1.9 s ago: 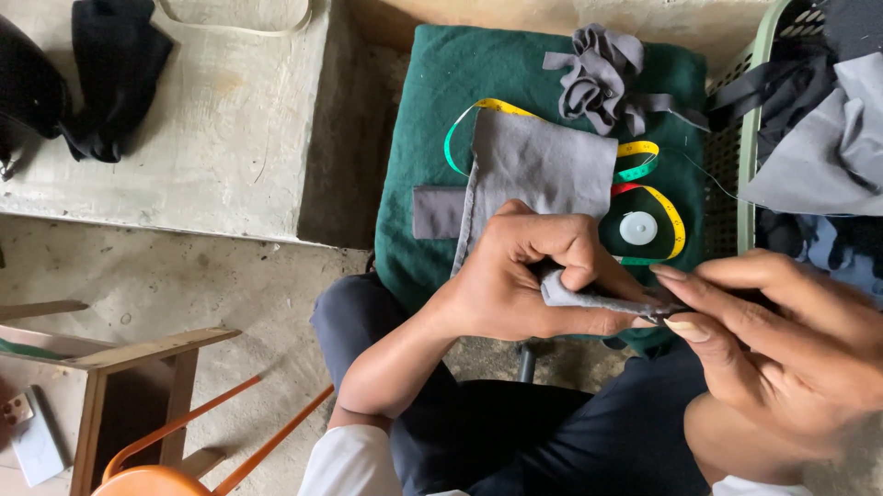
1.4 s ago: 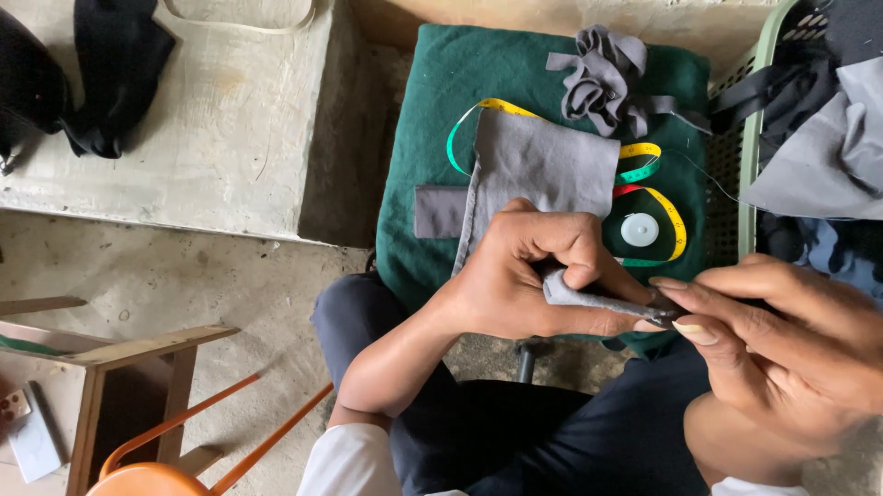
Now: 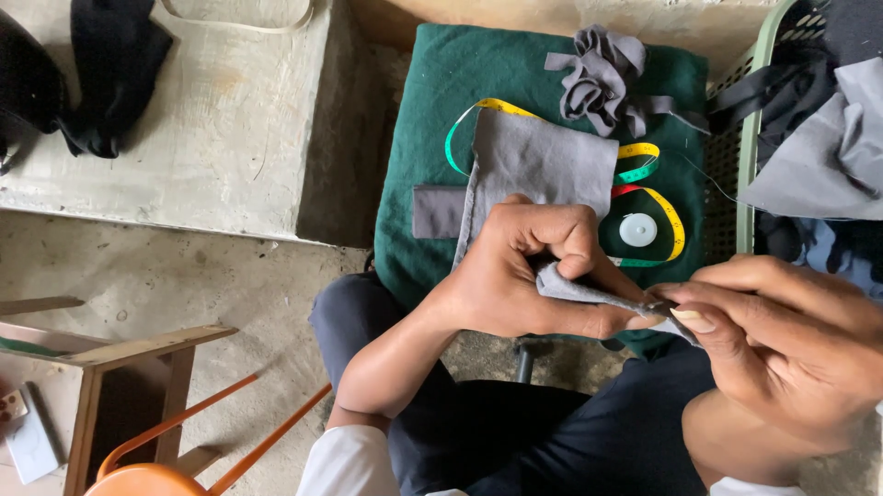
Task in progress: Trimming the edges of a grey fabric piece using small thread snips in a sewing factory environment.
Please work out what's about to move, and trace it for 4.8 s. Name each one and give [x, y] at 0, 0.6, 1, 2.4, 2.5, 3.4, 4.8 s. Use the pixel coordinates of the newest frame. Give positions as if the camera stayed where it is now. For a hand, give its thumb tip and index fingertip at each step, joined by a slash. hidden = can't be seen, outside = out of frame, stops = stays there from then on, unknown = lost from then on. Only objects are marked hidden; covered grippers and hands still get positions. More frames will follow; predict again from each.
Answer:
small metal thread snips: [662, 307] [659, 305] [659, 306] [652, 304] [652, 304] [646, 303] [645, 305]
right hand: [702, 304]/[679, 282] [695, 313]/[669, 280] [698, 313]/[672, 283] [681, 310]/[657, 276] [681, 308]/[658, 278] [667, 307]/[649, 274] [668, 317]/[650, 279]

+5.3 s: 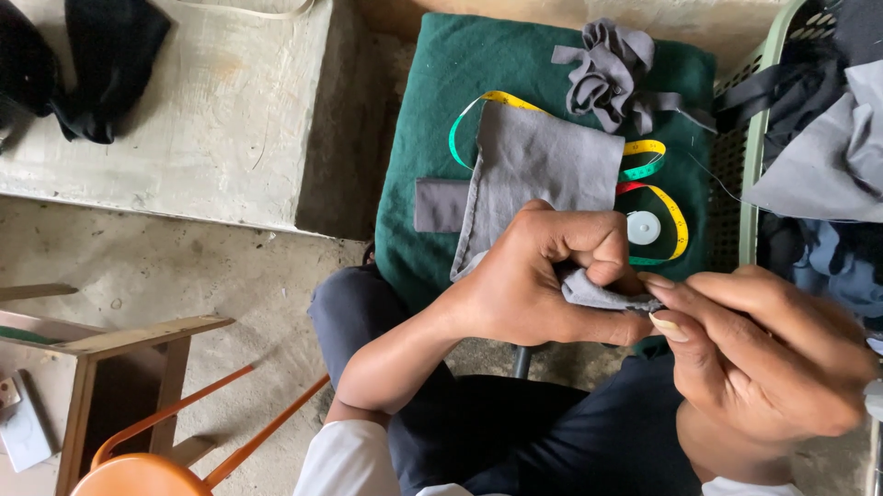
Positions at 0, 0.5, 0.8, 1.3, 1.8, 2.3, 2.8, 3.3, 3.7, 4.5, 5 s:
grey fabric piece: [596, 293] [594, 292] [593, 292] [593, 290] [594, 292] [597, 291] [593, 291] [592, 290] [595, 291] [601, 269] [610, 260]
left hand: [653, 320]/[573, 280] [650, 321]/[572, 280] [653, 320]/[571, 278] [652, 317]/[573, 276] [650, 318]/[574, 278] [651, 318]/[572, 278] [655, 322]/[576, 276] [653, 319]/[574, 278] [648, 320]/[575, 276] [645, 294]/[552, 250] [641, 286]/[549, 245]
right hand: [678, 316]/[663, 275] [685, 318]/[669, 272] [683, 320]/[669, 277] [678, 319]/[662, 266] [672, 318]/[663, 274] [659, 313]/[657, 269] [662, 321]/[659, 273] [652, 313]/[655, 278] [655, 323]/[654, 272] [662, 378]/[659, 324] [710, 340]/[676, 315]

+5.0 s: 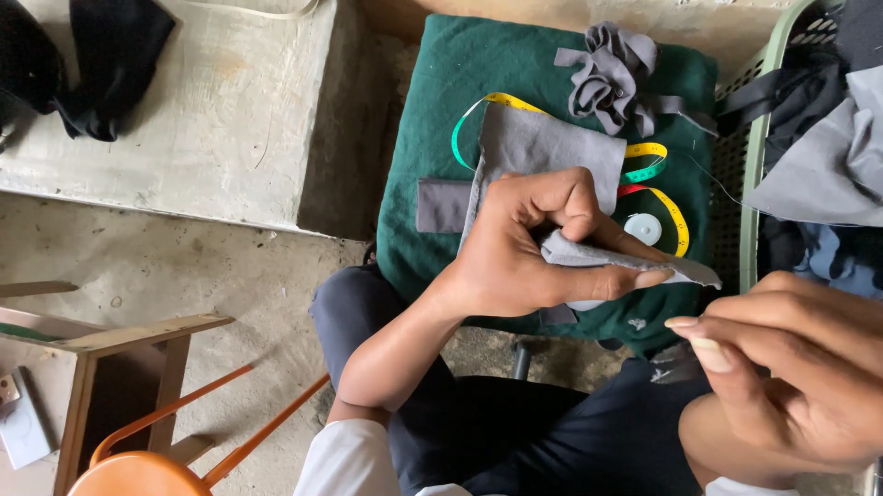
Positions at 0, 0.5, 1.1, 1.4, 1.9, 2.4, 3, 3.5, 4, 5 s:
grey fabric piece: [614, 259] [608, 252] [662, 276] [629, 265] [619, 271] [622, 275] [623, 281] [616, 270] [603, 270] [618, 275]
small metal thread snips: hidden [778, 326] [816, 314] [798, 320] [757, 314] [751, 305] [778, 292] [741, 300] [732, 319] [775, 297]
left hand: [644, 285]/[553, 243] [635, 269]/[543, 233] [620, 235]/[578, 262] [655, 277]/[586, 250] [649, 300]/[594, 247] [661, 307]/[601, 253] [660, 307]/[595, 247] [651, 289]/[589, 239] [631, 300]/[598, 251] [649, 298]/[585, 249]
right hand: [712, 339]/[678, 315] [668, 272]/[706, 216] [737, 267]/[732, 269] [706, 266]/[711, 283] [628, 285]/[664, 266] [669, 253]/[666, 267] [714, 261]/[697, 238] [655, 313]/[685, 256] [640, 278]/[659, 271] [693, 277]/[687, 244]

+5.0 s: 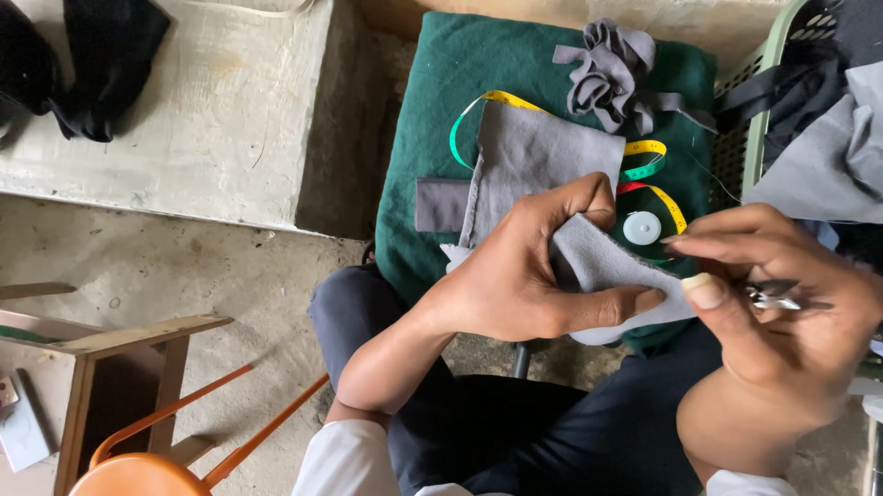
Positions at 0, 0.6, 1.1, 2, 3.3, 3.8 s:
grey fabric piece: [618, 274] [615, 275] [601, 279] [650, 255] [616, 266] [635, 293]
small metal thread snips: [775, 295] [792, 297] [803, 337] hidden [780, 311] [777, 277]
left hand: [649, 297]/[584, 248] [654, 306]/[579, 256] [652, 319]/[550, 256] [569, 213]/[485, 219] [559, 182]/[520, 225] [622, 252]/[645, 198]
right hand: [693, 275]/[687, 242] [719, 272]/[699, 253] [693, 305]/[708, 295] [838, 264]/[831, 261] [699, 278]/[710, 274] [700, 251]/[701, 245]

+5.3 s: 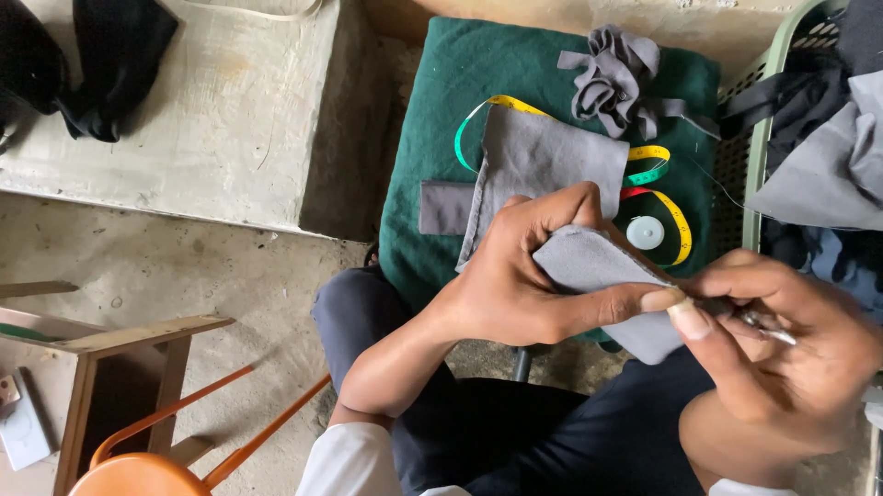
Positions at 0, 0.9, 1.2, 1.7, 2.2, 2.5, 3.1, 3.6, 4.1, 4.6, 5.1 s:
grey fabric piece: [610, 273] [606, 293] [604, 277] [606, 276] [606, 286] [601, 287] [600, 287] [601, 288] [606, 291] [632, 275] [644, 283]
small metal thread snips: [763, 325] [678, 314] [703, 303] [679, 301] [677, 316] [674, 318] [676, 320] [675, 317] [670, 314] [797, 341] [754, 330]
left hand: [654, 300]/[571, 266] [650, 325]/[619, 300] [650, 314]/[578, 272] [659, 322]/[589, 267] [648, 328]/[604, 280] [645, 327]/[592, 282] [648, 330]/[594, 280] [646, 330]/[596, 288] [652, 331]/[612, 284] [662, 290]/[569, 233] [672, 291]/[565, 261]
right hand: [681, 301]/[697, 292] [710, 323]/[696, 286] [738, 305]/[717, 283] [711, 309]/[700, 304] [714, 327]/[689, 308] [711, 325]/[690, 313] [713, 328]/[692, 312] [711, 326]/[692, 295] [707, 323]/[699, 298] [725, 300]/[722, 291] [767, 307]/[744, 296]

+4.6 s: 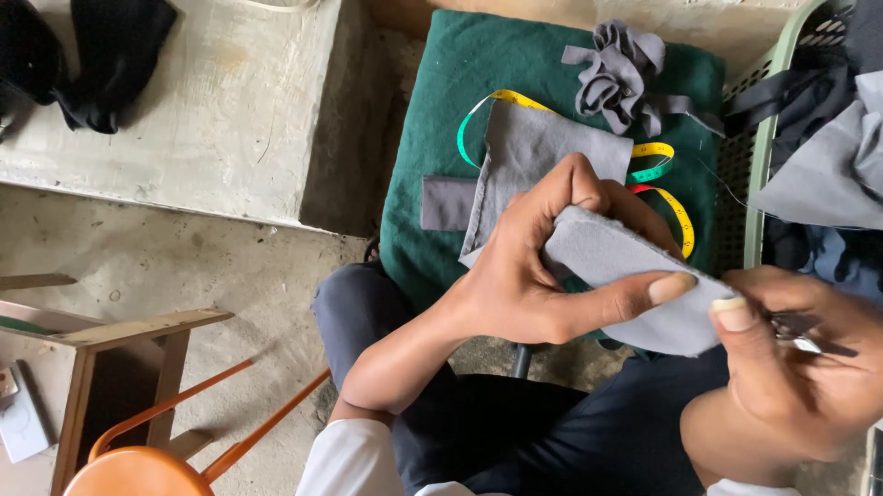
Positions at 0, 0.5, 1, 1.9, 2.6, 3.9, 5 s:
grey fabric piece: [637, 273] [650, 281] [629, 298] [613, 304] [605, 302] stops
small metal thread snips: [803, 340] [760, 330] [717, 319] [695, 329] [690, 325] [681, 330] [679, 328]
left hand: [671, 289]/[576, 231] [683, 291]/[573, 259] [674, 333]/[600, 284] [665, 338]/[601, 303] [662, 342]/[598, 301] [660, 347]/[591, 309] [662, 346]/[588, 304]
right hand: [731, 298]/[728, 289] [772, 306]/[749, 294] [749, 331]/[702, 296] [729, 338]/[700, 305] [724, 336]/[699, 304] [711, 341]/[697, 310] [716, 345]/[690, 306]

